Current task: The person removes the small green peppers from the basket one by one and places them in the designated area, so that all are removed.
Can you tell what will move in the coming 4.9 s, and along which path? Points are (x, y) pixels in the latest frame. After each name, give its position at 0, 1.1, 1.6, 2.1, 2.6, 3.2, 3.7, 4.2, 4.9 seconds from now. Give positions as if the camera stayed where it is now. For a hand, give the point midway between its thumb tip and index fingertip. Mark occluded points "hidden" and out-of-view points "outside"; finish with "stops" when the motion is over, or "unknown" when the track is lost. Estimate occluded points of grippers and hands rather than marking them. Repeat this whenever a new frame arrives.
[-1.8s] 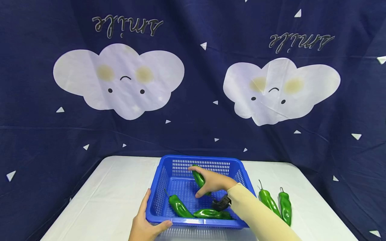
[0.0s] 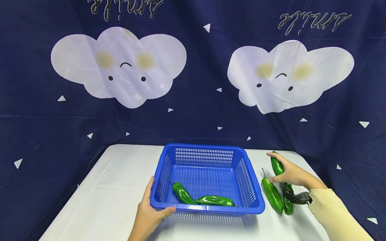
green pepper: (278, 168) (277, 182) stops
right hand: (269, 167) (265, 174) (264, 167) (247, 152) (227, 152) (193, 162) (178, 178) (175, 188) (176, 196)

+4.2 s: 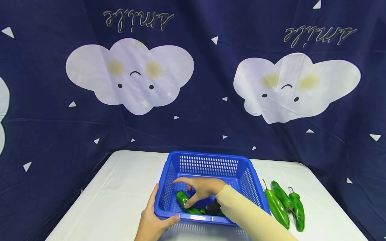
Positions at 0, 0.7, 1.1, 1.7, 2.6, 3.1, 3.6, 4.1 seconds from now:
green pepper: (186, 204) (187, 203) (190, 202) (192, 199) (196, 194) (195, 185) (202, 176) (220, 173)
right hand: (179, 196) (180, 204) (181, 203) (184, 200) (189, 192) (188, 181) (195, 172) (213, 167)

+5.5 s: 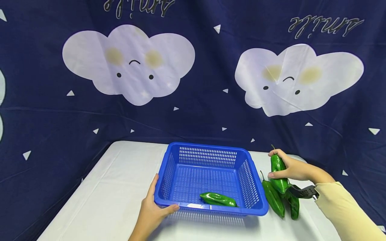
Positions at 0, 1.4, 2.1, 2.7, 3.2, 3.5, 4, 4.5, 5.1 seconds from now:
green pepper: (279, 173) (282, 192) (268, 180) stops
green pepper: (218, 199) (218, 199) (218, 199) (218, 199) (218, 199) (218, 199) (216, 199) (212, 192) (210, 189)
right hand: (271, 166) (273, 184) (266, 165) (228, 159) (210, 185) (210, 193) (210, 195) (206, 190) (204, 190)

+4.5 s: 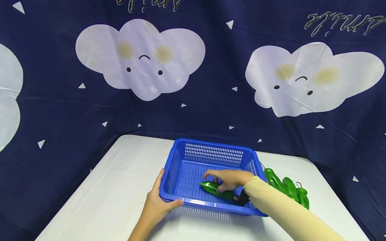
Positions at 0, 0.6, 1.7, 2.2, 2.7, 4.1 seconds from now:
green pepper: (217, 190) (215, 187) (214, 179) (224, 162) (256, 161) (284, 189)
right hand: (211, 187) (208, 187) (205, 178) (215, 158) (247, 155) (277, 183)

